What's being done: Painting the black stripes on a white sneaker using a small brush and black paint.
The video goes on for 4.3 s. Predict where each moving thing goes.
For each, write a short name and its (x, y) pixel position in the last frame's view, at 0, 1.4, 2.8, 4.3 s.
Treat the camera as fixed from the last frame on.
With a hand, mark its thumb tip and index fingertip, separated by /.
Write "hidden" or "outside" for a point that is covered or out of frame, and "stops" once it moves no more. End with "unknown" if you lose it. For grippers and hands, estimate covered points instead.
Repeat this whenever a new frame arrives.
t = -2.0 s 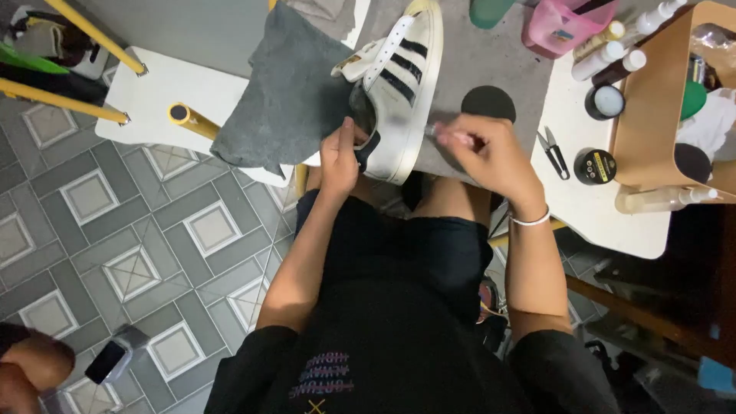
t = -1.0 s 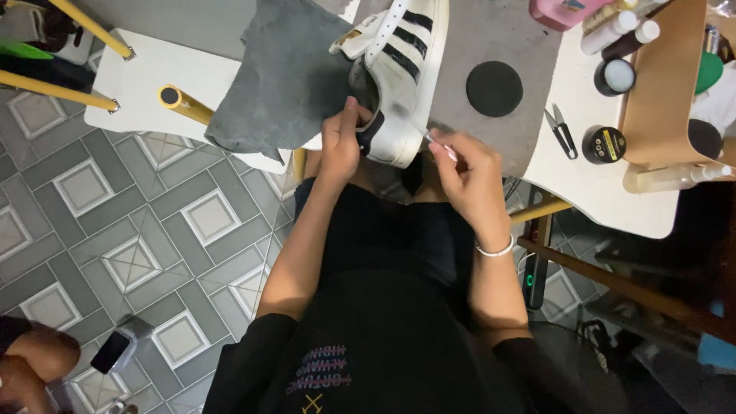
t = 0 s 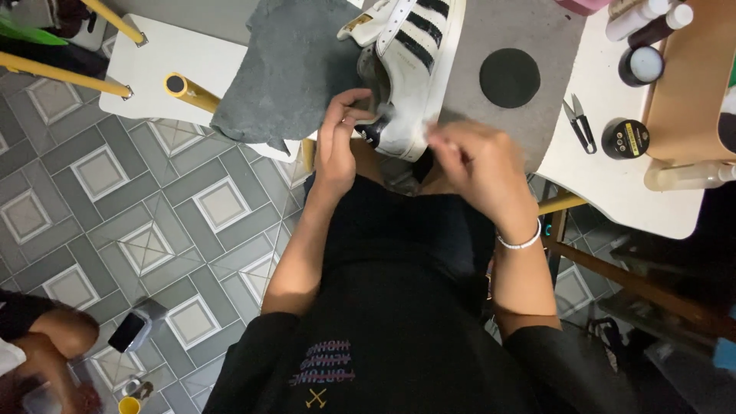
white sneaker with black stripes: (414, 60) (417, 62) (429, 47) (412, 47)
small clear-handled brush: (428, 130) (433, 160) (439, 149) (439, 148)
left hand: (349, 117)/(369, 91) (364, 113)/(380, 126) (375, 77)/(370, 106) (351, 83)/(366, 100)
right hand: (427, 139)/(429, 147) (433, 167)/(434, 166) (435, 158)/(441, 174) (445, 154)/(445, 149)

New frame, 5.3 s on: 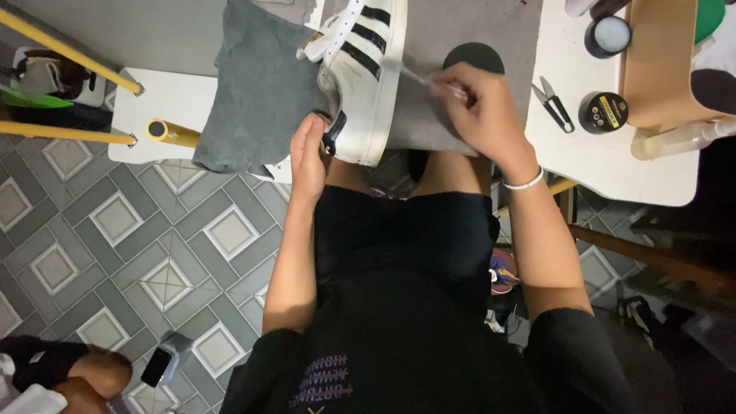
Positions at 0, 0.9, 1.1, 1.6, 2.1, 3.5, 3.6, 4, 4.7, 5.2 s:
small clear-handled brush: (428, 82) (412, 89) (413, 86) hidden hidden (403, 15) (418, 1) (413, 3) outside (402, 1)
left hand: (318, 119)/(321, 142) (319, 124)/(322, 138) (307, 103)/(333, 122) (323, 23)/(358, 24) (317, 32)/(356, 31) (319, 41)/(351, 34) (321, 47)/(353, 42) (318, 32)/(359, 31) (327, 23)/(362, 21) (325, 21)/(363, 17)
right hand: (435, 86)/(427, 84) (417, 86)/(410, 87) (414, 87)/(405, 86) unknown

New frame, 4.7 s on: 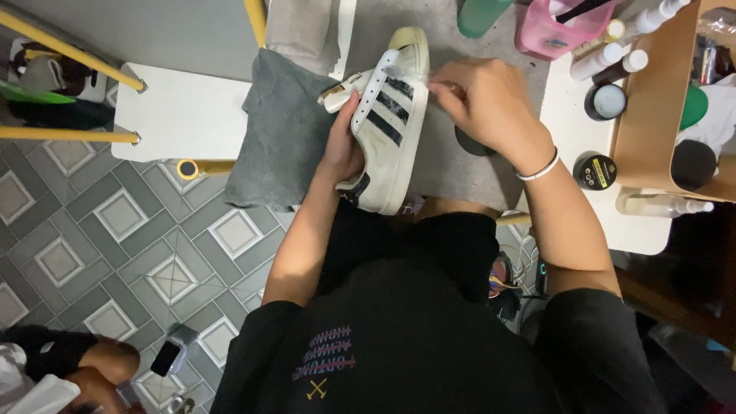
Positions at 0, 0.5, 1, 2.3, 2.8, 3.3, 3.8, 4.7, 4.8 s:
small clear-handled brush: (428, 84) (430, 95) (411, 127) (425, 144) (443, 141) (428, 161) (420, 164) (399, 149) (399, 152)
left hand: (357, 93)/(388, 90) (356, 93)/(389, 86) (354, 88)/(395, 84) (344, 92)/(388, 84) (351, 93)/(395, 87) (352, 102)/(368, 99) (357, 99)/(391, 100) (347, 105)/(380, 92) (346, 105)/(379, 91)
right hand: (421, 92)/(429, 101) (424, 107)/(421, 112) (425, 121)/(419, 120) (430, 148)/(429, 149) (439, 159)/(436, 159) (435, 168)/(432, 171) (423, 174)/(422, 176) (404, 168)/(403, 160) (404, 169)/(403, 162)

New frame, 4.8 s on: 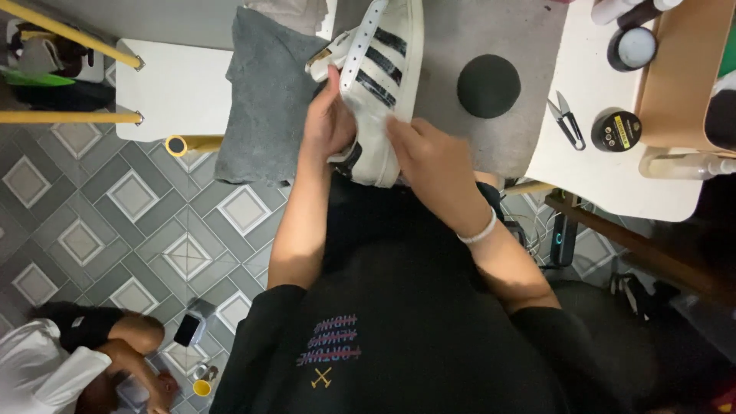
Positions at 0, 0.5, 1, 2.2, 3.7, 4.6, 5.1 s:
small clear-handled brush: (389, 117) (388, 133) (394, 105) (412, 125) (404, 83) (424, 116) (424, 131)
left hand: (331, 68)/(367, 50) (331, 67)/(371, 54) (335, 66)/(372, 52) (339, 64)/(365, 48) (334, 65)/(366, 59) (351, 54)/(384, 55) (358, 60)/(379, 42)
right hand: (394, 136)/(394, 129) (396, 150)/(396, 141) (399, 118)/(405, 123) (410, 139)/(413, 142) (405, 104)/(407, 99) (426, 128)/(428, 124) (427, 144)/(427, 134)

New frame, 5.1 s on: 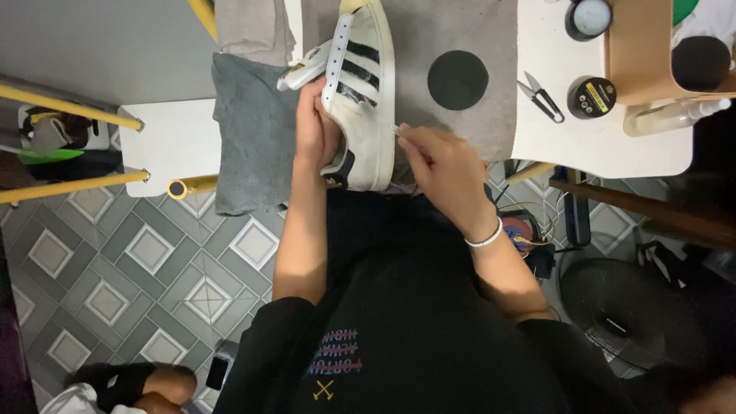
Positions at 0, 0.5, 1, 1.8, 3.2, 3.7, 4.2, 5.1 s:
small clear-handled brush: (397, 130) (397, 81) (384, 48) (377, 47) (384, 32) (393, 52) outside outside
left hand: (324, 77)/(342, 58) (322, 65)/(343, 62) (309, 60)/(344, 59) (309, 61)/(343, 60) (319, 58)/(347, 53) stops
right hand: (402, 141)/(401, 132) (404, 95)/(400, 89) (396, 65)/(385, 71) (376, 40)/(383, 44) (388, 37)/(385, 48) (399, 52)/(411, 58) outside outside

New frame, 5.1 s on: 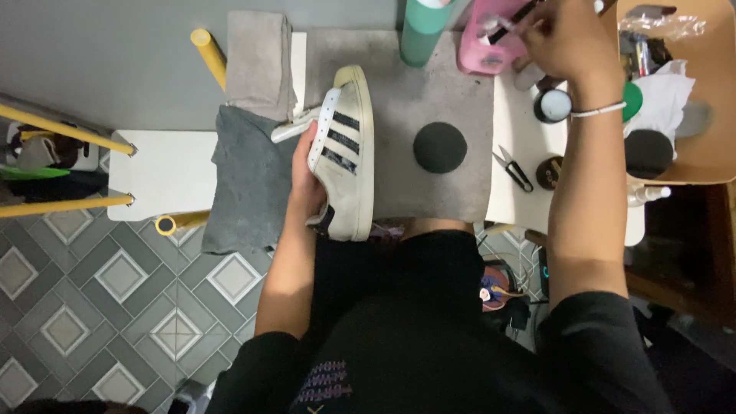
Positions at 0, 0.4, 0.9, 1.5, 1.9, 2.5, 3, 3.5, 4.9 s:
small clear-handled brush: (517, 28) (426, 107) (384, 96) (377, 86) (386, 91) (372, 105) (368, 100) (372, 114) (351, 175)
left hand: (316, 123)/(340, 120) (314, 124)/(335, 124) (317, 124)/(340, 127) (317, 125)/(337, 127) (315, 126)/(338, 125) (317, 126)/(336, 125) (319, 134)/(336, 133) (315, 129)/(336, 127) (302, 155)/(323, 154)
right hand: (526, 31)/(517, 35) (433, 110)/(424, 104) (393, 100)/(383, 104) (383, 98)/(378, 101) (393, 99)/(387, 97) (381, 98)/(375, 100) (373, 106)/(366, 106) (375, 128)/(375, 132) (361, 176)/(351, 174)

